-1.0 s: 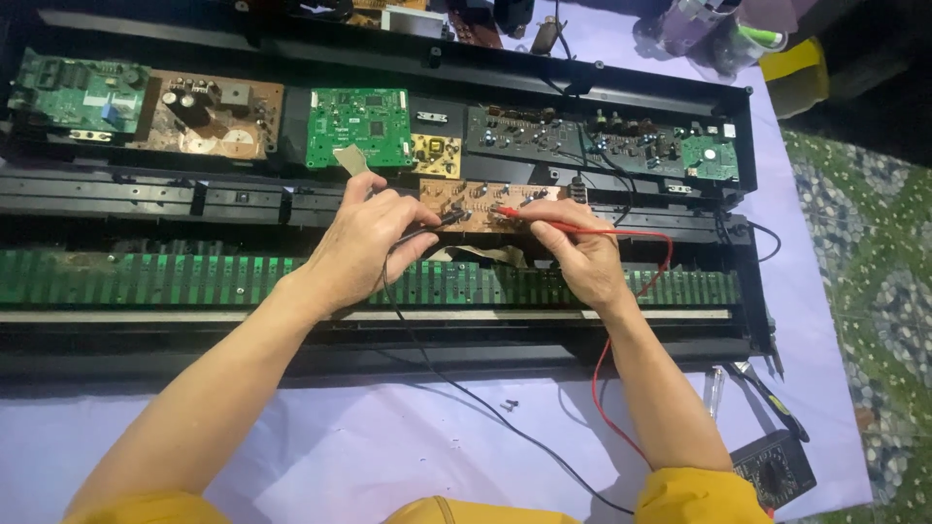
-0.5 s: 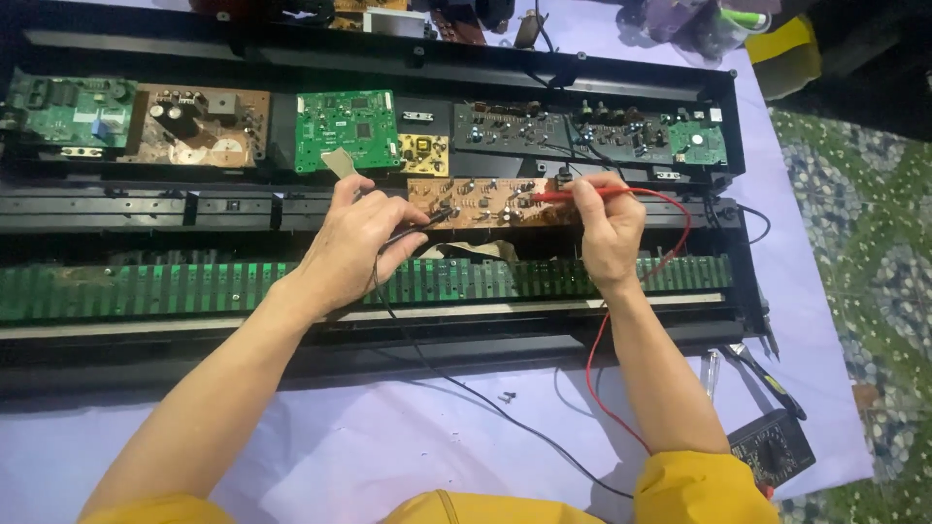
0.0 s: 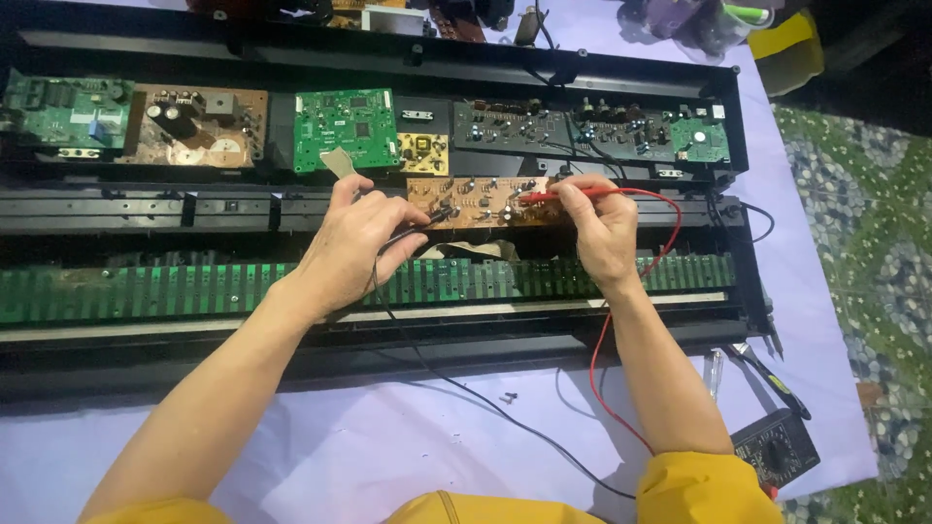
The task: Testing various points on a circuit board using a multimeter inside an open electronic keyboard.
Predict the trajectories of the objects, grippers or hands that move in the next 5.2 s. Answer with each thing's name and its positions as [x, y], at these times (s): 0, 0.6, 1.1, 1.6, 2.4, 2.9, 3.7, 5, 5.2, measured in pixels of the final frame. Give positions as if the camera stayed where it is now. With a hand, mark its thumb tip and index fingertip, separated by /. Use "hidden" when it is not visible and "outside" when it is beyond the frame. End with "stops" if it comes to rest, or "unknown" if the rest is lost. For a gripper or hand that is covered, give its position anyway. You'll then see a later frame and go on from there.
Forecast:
red multimeter probe: [565, 194] [567, 194] [566, 195] [565, 196] [567, 195] [562, 198] [561, 197] [553, 212] [548, 216]
right hand: [558, 187]/[546, 192] [561, 188]/[549, 189] [563, 187]/[551, 192] [562, 188]/[549, 192] [564, 187]/[551, 191] [560, 189]/[546, 194] [557, 191]/[545, 193] [549, 204]/[541, 206] [536, 209]/[528, 210]

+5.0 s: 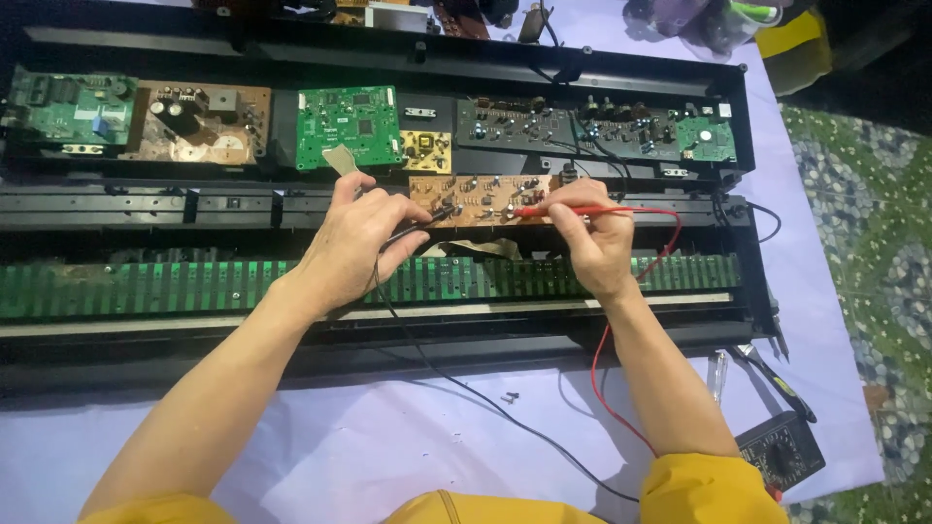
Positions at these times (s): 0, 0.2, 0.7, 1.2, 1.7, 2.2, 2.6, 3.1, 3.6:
red multimeter probe: [556, 211] [551, 215] [535, 232] [523, 250] [549, 220] stops
right hand: [552, 203]/[544, 205] [539, 209]/[531, 209] [514, 230]/[509, 227] [506, 237]/[499, 235] [526, 217]/[515, 210] stops

